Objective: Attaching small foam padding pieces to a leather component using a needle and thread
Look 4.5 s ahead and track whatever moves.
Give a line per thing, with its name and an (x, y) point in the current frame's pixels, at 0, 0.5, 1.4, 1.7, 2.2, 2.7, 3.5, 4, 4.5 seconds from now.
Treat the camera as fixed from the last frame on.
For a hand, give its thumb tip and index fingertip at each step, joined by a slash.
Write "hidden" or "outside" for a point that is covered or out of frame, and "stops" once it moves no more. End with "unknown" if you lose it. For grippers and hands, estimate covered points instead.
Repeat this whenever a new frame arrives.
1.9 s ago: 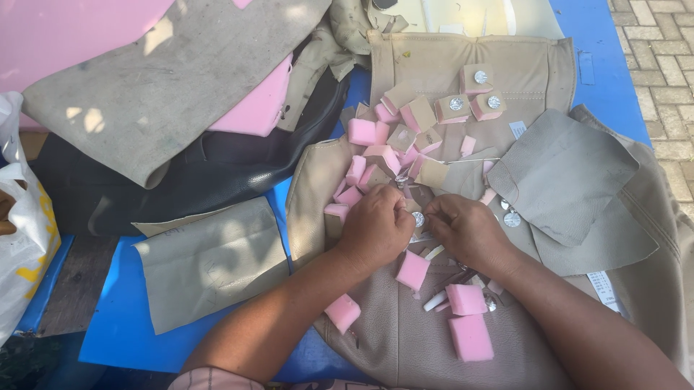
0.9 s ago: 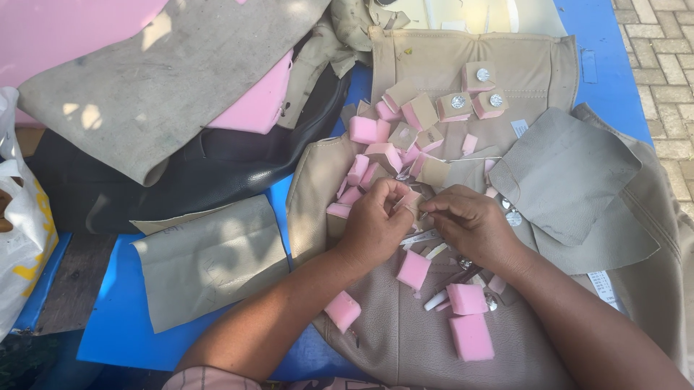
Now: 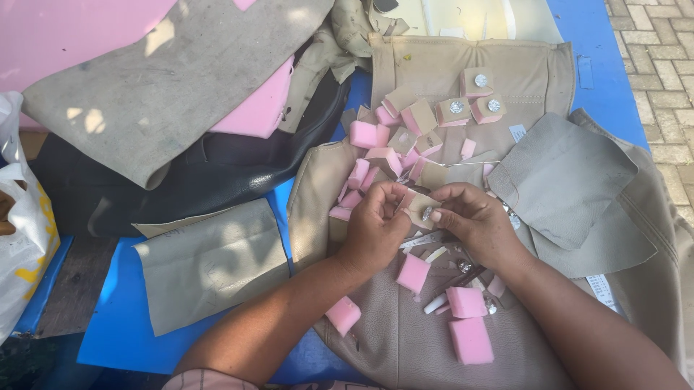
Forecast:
leather-topped foam pad with crystal button: (420, 209) (417, 212) (423, 214) (426, 228) (420, 216) (423, 219) (411, 212) (410, 214) (419, 231)
scissors with black and green handles: (427, 238) (427, 238) (427, 238) (427, 238) (427, 238) (427, 238) (427, 238) (437, 243) (451, 237)
left hand: (403, 213)/(404, 193) (422, 213)/(410, 182) (419, 213)/(419, 198) (416, 223)/(419, 209) (415, 221)/(418, 194) (415, 224)/(418, 183) (409, 211)/(407, 172) (407, 201)/(409, 184) (408, 214)/(402, 220)
right hand: (429, 218)/(429, 199) (428, 220)/(430, 206) (442, 208)/(441, 198) (440, 213)/(441, 203) (428, 224)/(428, 215) (448, 210)/(435, 209) (483, 229)/(481, 228) (473, 234)/(471, 217) (495, 243)/(487, 231)

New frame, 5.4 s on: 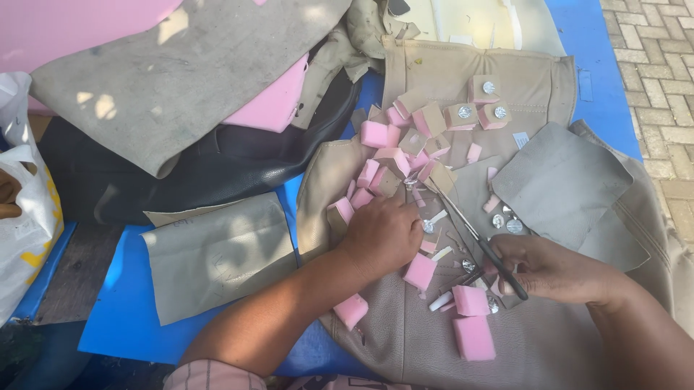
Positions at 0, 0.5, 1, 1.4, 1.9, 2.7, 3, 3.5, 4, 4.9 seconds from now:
leather-topped foam pad with crystal button: (428, 227) (427, 218) (434, 201) (441, 201) (431, 201) (440, 230) (443, 229) (450, 228) (446, 233) (442, 216)
scissors with black and green handles: (477, 238) (476, 264) (465, 264) (452, 241) (452, 245) (471, 242) (501, 192) (475, 195) (470, 207) (460, 180)
pink foam cube: (471, 300) (471, 300) (465, 300) (444, 284) stops
left hand: (415, 221)/(407, 223) (408, 225)/(410, 222) (412, 207)/(412, 212) (419, 210)/(417, 216) (414, 208)/(410, 214) (409, 219)/(411, 217) (446, 243)/(451, 199) (442, 237)/(454, 204) (447, 240)/(452, 213) (445, 229)/(452, 196)
right hand: (493, 290)/(490, 281) (524, 324)/(500, 324) (490, 305)/(487, 320) (460, 282)/(468, 288) (454, 275)/(458, 284) (511, 297)/(487, 288) (493, 228)/(497, 239) (489, 233)/(497, 230) (492, 234)/(481, 230) (453, 225)/(453, 195)

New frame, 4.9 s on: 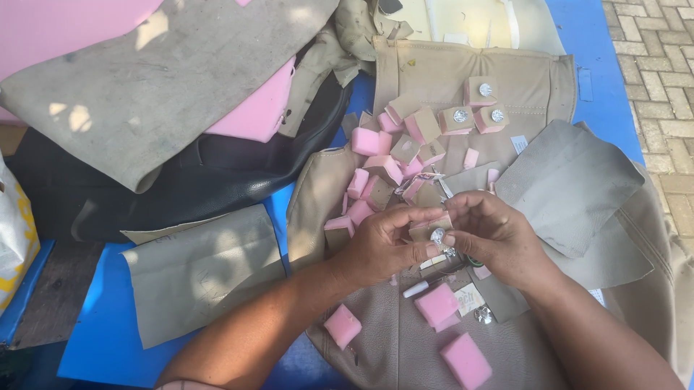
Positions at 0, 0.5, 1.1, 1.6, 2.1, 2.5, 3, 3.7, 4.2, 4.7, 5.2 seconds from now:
leather-topped foam pad with crystal button: (433, 231) (425, 224) (427, 225) (428, 225) (420, 226) (418, 228) (409, 212) (419, 226) (406, 198) stops
scissors with black and green handles: (449, 195) (449, 195) (449, 195) (449, 195) (449, 195) (449, 195) (449, 195) (480, 229) (476, 259) (489, 262) (442, 239)
left hand: (436, 247)/(443, 210) (422, 235)/(427, 204) (417, 226)/(427, 206) (411, 228)/(426, 206) (415, 233)/(420, 197) (425, 232)/(424, 203) (412, 215)/(410, 191) (422, 228)/(425, 205) (397, 201)/(398, 169) (398, 201)/(399, 175) (410, 203)/(402, 171)
right hand: (444, 240)/(445, 209) (442, 233)/(441, 226) (433, 241)/(436, 242) (430, 235)/(438, 203) (453, 226)/(451, 210) (434, 232)/(433, 229) (479, 234)/(492, 215) (506, 240)/(518, 237) (519, 301)/(527, 268) (529, 314)/(541, 280) (446, 284)/(471, 254)

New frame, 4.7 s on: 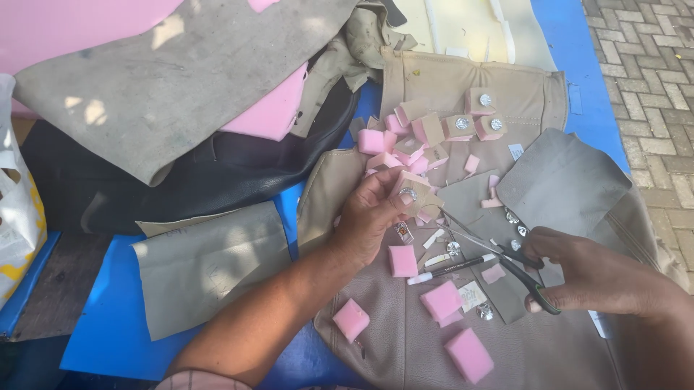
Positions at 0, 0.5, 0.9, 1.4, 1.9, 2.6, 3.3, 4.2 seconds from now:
leather-topped foam pad with crystal button: (416, 194) (415, 198) (423, 211) (424, 214) (426, 210) (426, 213) (437, 221) (446, 93)
scissors with black and green handles: (499, 253) (454, 232) (457, 230) (454, 235) (453, 234) (464, 242) (467, 219) (463, 216)
left hand: (410, 197)/(410, 173) (421, 199)/(413, 170) (429, 215)/(415, 181) (425, 211)/(419, 201) (423, 209)/(421, 200) (423, 214)/(433, 188) (417, 230)/(435, 193) (424, 221)/(416, 175)
right hand: (531, 308)/(542, 275) (452, 279)/(475, 251) (452, 273)/(480, 248) (447, 269)/(477, 257) (449, 270)/(470, 263) (456, 290)/(461, 269) (483, 252)/(481, 246) (456, 102)/(464, 91)

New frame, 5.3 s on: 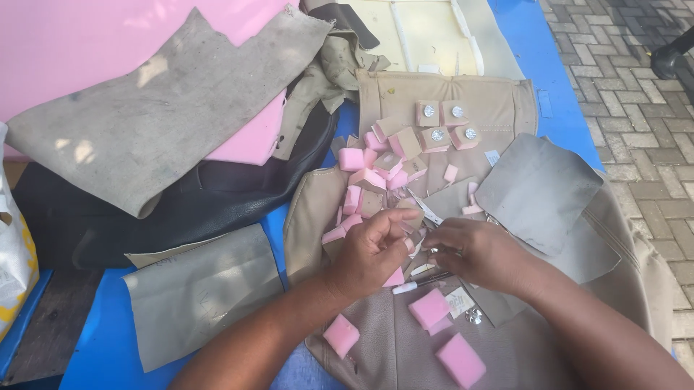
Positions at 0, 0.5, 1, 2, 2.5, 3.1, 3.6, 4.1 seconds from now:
scissors with black and green handles: (434, 218) (434, 218) (434, 218) (434, 218) (434, 218) (448, 225) (451, 219) (454, 226)
small pink foam cube: (394, 277) (397, 276) (401, 276) (395, 278) (421, 274) (414, 286) (384, 289) (386, 292)
pink foam cube: (429, 309) (429, 309) (429, 309) (448, 287) (447, 293) (464, 282) (461, 265) (482, 261)
black pen with white cap: (429, 280) (429, 280) (429, 280) (429, 280) (429, 280) (442, 308) (346, 333) (346, 333)
left hand: (407, 241)/(417, 212) (413, 259)/(441, 246) (388, 276)/(411, 258) (397, 278)/(407, 258) (388, 273)/(397, 256) (390, 289)/(415, 269) (380, 268)/(397, 274) (380, 285)/(408, 280)
right hand: (437, 255)/(423, 241) (408, 294)/(402, 286) (409, 294)/(403, 284) (439, 260)/(430, 256) (440, 266)/(431, 258) (455, 252)/(461, 233) (453, 240)/(455, 231) (469, 275)/(472, 272)

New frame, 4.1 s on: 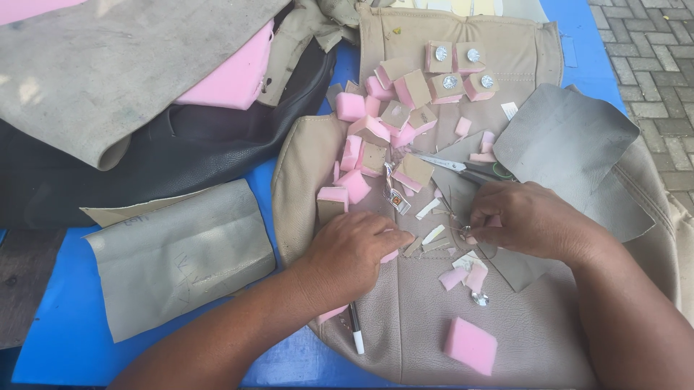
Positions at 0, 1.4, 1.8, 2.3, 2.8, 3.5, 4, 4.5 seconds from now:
small pink foam cube: (388, 256) hidden (406, 226) (406, 226) (406, 226) (408, 224) (412, 243) (410, 252)
needle with thread: hidden (480, 247) (498, 179) (589, 123) (576, 104) (502, 141) (432, 203) (497, 145)
small crumpled glue tube: (395, 193) (395, 193) (395, 193) (395, 193) (395, 193) (395, 193) (369, 189) (368, 194)
left hand: (381, 249)/(412, 242) (440, 290)/(439, 198) (414, 262)/(428, 259) (375, 212)/(368, 229) (342, 189)/(353, 204) (395, 231)/(401, 216) (419, 254)/(407, 233) (415, 252)/(404, 236)
right hand: (478, 237)/(481, 233) (488, 249)/(489, 246) (499, 185)/(494, 182) (573, 171)/(566, 155) (565, 142)/(562, 134) (505, 164)/(494, 162) (437, 218)/(430, 208) (516, 151)/(494, 155)

